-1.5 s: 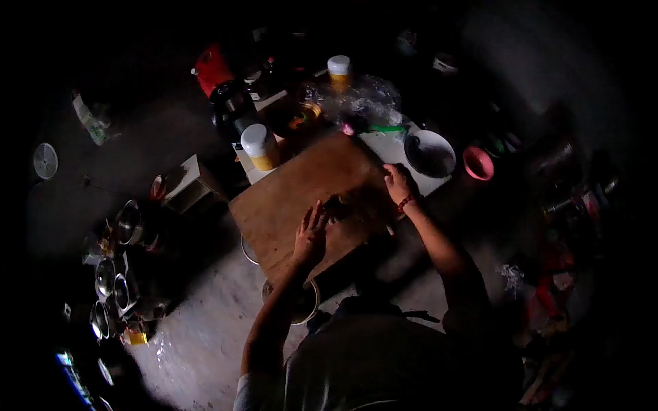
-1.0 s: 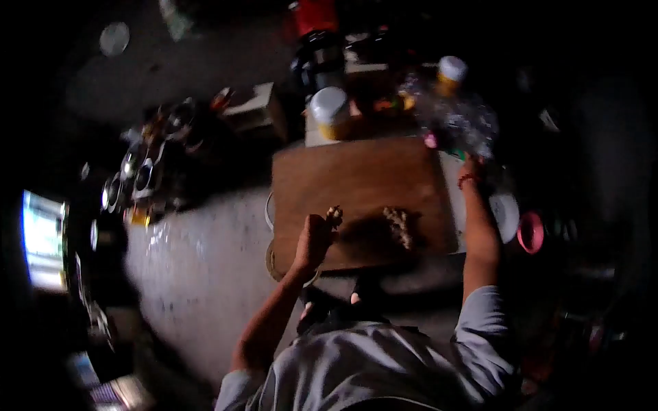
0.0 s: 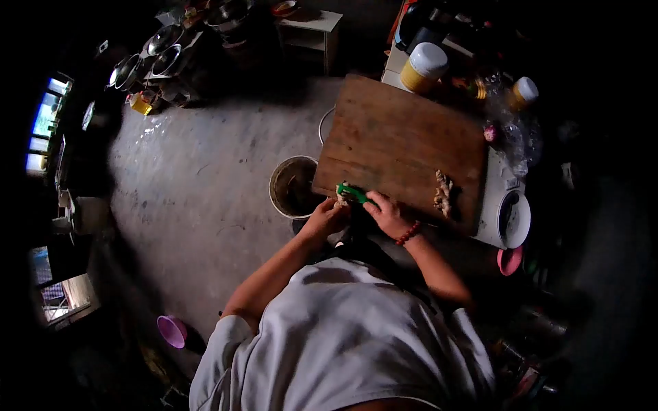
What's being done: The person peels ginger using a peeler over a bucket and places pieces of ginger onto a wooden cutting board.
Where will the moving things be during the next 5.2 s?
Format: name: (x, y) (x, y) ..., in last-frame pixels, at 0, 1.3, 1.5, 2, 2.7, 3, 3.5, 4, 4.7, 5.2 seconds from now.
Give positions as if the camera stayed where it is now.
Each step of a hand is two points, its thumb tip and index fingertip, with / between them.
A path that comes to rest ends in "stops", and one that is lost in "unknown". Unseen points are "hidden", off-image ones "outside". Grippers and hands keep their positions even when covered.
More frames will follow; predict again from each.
small knobby ginger piece: (341, 200) (341, 189) (341, 193) (339, 188) hidden hidden hidden (334, 187) (336, 191) (324, 193)
green peeler: (353, 192) (347, 178) (344, 183) (341, 181) (341, 174) (341, 171) (354, 170) (344, 170) (341, 158) (310, 164)
left hand: (346, 204)/(348, 203) (341, 192)/(345, 202) (339, 197)/(341, 205) (340, 193)/(339, 201) (332, 195)/(334, 199) (336, 204)/(337, 202) (327, 200)/(332, 204) (325, 192)/(330, 201) (327, 198)/(333, 202) (321, 206)/(326, 204)
right hand: (369, 204)/(370, 202) (370, 191)/(368, 186) (370, 190)/(366, 183) (365, 194)/(362, 186) (356, 194)/(350, 183) (363, 187)/(364, 178) (370, 184)/(371, 184) (364, 187)/(360, 181) (352, 180)/(351, 170) (328, 176)/(336, 169)

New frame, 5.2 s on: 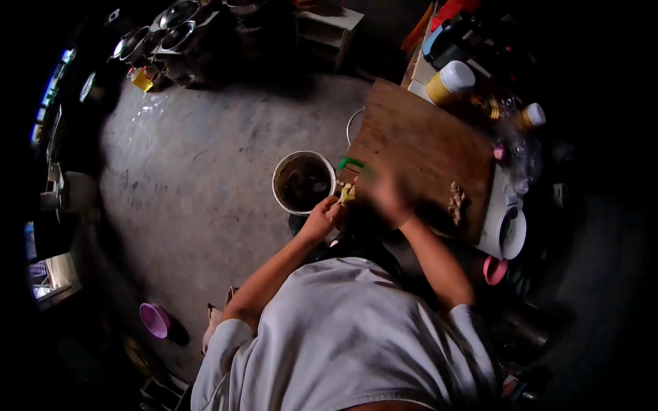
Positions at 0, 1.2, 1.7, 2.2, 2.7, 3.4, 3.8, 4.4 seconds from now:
small knobby ginger piece: (347, 193) (361, 185) (360, 189) stops
green peeler: (353, 164) (364, 186) (365, 175) (370, 166) (375, 165) (363, 184) (379, 171) (378, 165)
left hand: (344, 206)/(347, 204) (359, 195)/(365, 194) (357, 194)/(360, 199) (360, 198)/(359, 199) (355, 190)/(357, 197) (360, 210)/(357, 205) (352, 196)/(354, 192) (348, 191)/(354, 193)
right hand: (360, 177)/(366, 171) (377, 199)/(379, 198) (380, 189)/(385, 188) (381, 183)/(384, 183) (381, 186)/(384, 185) (376, 196)/(383, 195) (386, 183)/(390, 184) (383, 184)/(387, 186)

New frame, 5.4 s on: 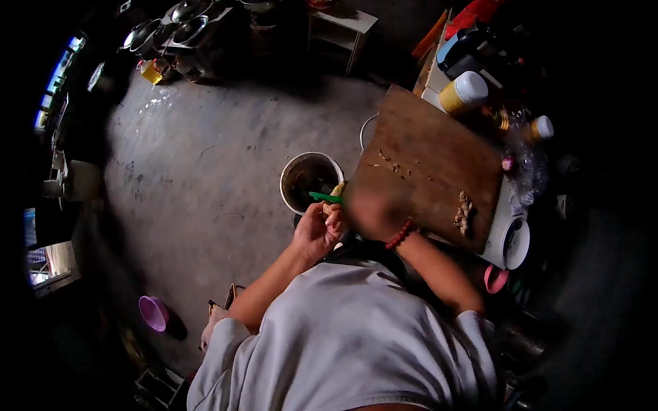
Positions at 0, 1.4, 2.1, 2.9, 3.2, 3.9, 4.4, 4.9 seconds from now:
small knobby ginger piece: (334, 195) (316, 197) (326, 183) (309, 206) (302, 217) (294, 208) (288, 208) (286, 211)
green peeler: (326, 197) (330, 168) (330, 170) (311, 191) (306, 178) (288, 197) stops
left hand: (327, 204)/(330, 210) (310, 202)/(315, 198) (325, 194)/(334, 188) (311, 214)/(318, 209) (301, 227)/(308, 220) (295, 212)/(302, 212) (279, 211)/(294, 216) (287, 218)/(296, 216)
right hand: (353, 203)/(357, 199) (348, 188)/(354, 184) (340, 200)/(343, 201) (331, 199)/(338, 194) (338, 190)/(338, 186) (316, 215)/(316, 206) (316, 214)/(318, 211) (320, 211)/(320, 210)

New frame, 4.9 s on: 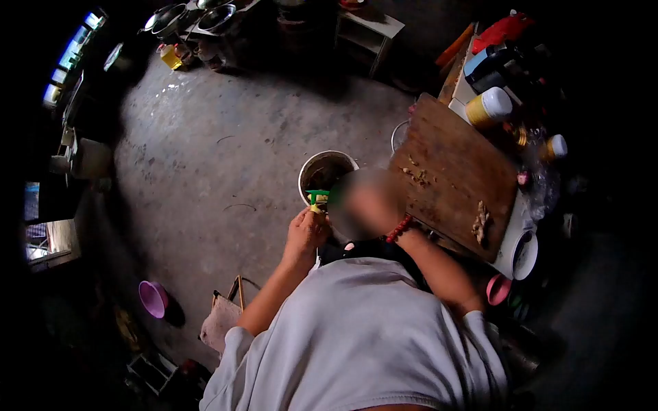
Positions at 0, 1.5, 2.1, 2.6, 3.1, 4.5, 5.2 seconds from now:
small knobby ginger piece: (318, 206) (325, 219) (327, 203) (323, 208) (326, 216) (313, 217) (318, 214)
green peeler: (321, 195) (333, 179) (327, 204) (353, 172) (334, 210) (345, 177) (315, 215)
left hand: (318, 213)/(328, 211) (319, 212)/(341, 218) (328, 212)/(331, 205) (320, 213)/(324, 207) (326, 221)/(332, 215) (308, 222)/(312, 225) (313, 219)/(318, 223)
right hand: (351, 209)/(349, 208) (339, 201)/(334, 202) (347, 215)/(352, 209) (370, 187)/(377, 187) (354, 216)/(359, 211) (359, 197)/(365, 195) (341, 221)/(344, 214)

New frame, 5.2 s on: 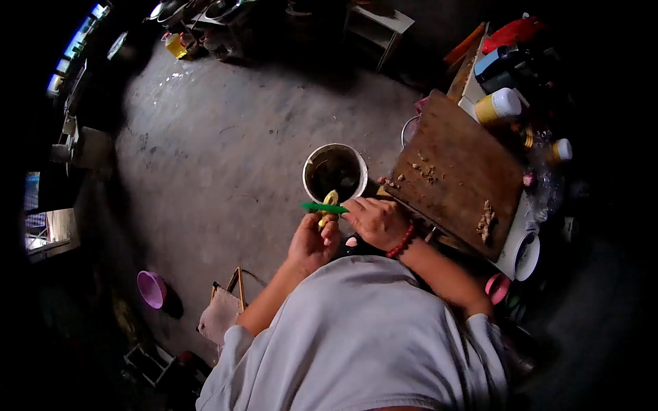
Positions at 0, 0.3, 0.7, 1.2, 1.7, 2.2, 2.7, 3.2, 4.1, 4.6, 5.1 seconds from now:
small knobby ginger piece: (328, 207) (331, 208) (328, 193) (330, 196) (325, 196) (321, 197) (319, 201) (308, 201) (312, 198) (307, 203) (305, 200)
green peeler: (325, 208) (341, 192) (372, 162) (367, 171) (339, 176) (353, 156) (329, 182) (335, 166) (325, 172) (309, 182) (321, 161)
left hand: (322, 211)/(328, 216) (325, 211)/(329, 216) (323, 201)/(332, 193) (327, 201)/(329, 188) (320, 192)/(328, 180) (320, 199)/(331, 184) (314, 197)/(329, 185) (305, 188)/(316, 188) (316, 186)/(329, 190) (315, 198)/(317, 202) (314, 200)/(310, 207)
right hand: (351, 215)/(354, 208) (359, 202)/(365, 198) (372, 182)/(376, 181) (349, 199)/(360, 195) (363, 185)/(361, 176) (357, 180)/(361, 174) (356, 180)/(360, 175) (359, 178)/(357, 174) (358, 187)/(354, 164) (339, 199)/(337, 185) (341, 175)/(346, 162)

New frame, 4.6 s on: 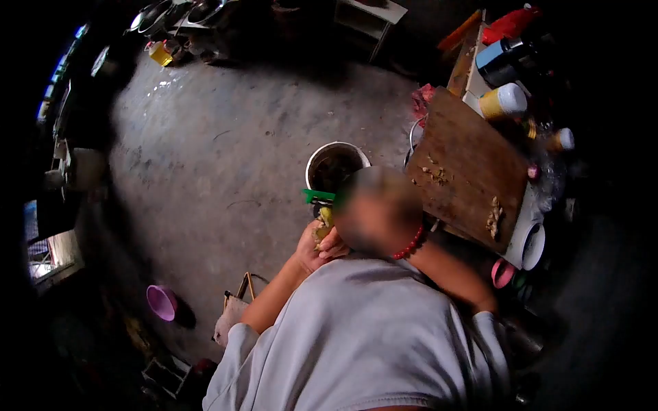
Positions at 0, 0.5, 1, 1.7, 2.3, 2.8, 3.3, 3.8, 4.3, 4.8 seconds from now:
small knobby ginger piece: (324, 224) (321, 223) (320, 225) (368, 215) (374, 259) (321, 242) (325, 216) (409, 182) (465, 157) (468, 163)
green peeler: (321, 196) (331, 175) (318, 203) (494, 158) (496, 168) (496, 168) (496, 168) (496, 168) (491, 160) (509, 156)
left hand: (331, 217)/(335, 223) (332, 222)/(328, 230) (319, 216)/(325, 227) (346, 190)/(360, 202) (349, 245)/(366, 250) (298, 228)/(313, 235) (302, 201)/(315, 210) (391, 180)/(390, 187) (455, 163)/(452, 155) (445, 162)/(440, 153)
right hand: (357, 219)/(354, 204) (359, 197)/(363, 183) (350, 215)/(363, 210) (490, 186)/(503, 174) (391, 185)/(384, 175) (407, 176)/(406, 158) (423, 155)/(426, 138) (414, 205)/(415, 188) (481, 173)/(493, 167) (501, 164)/(508, 157)

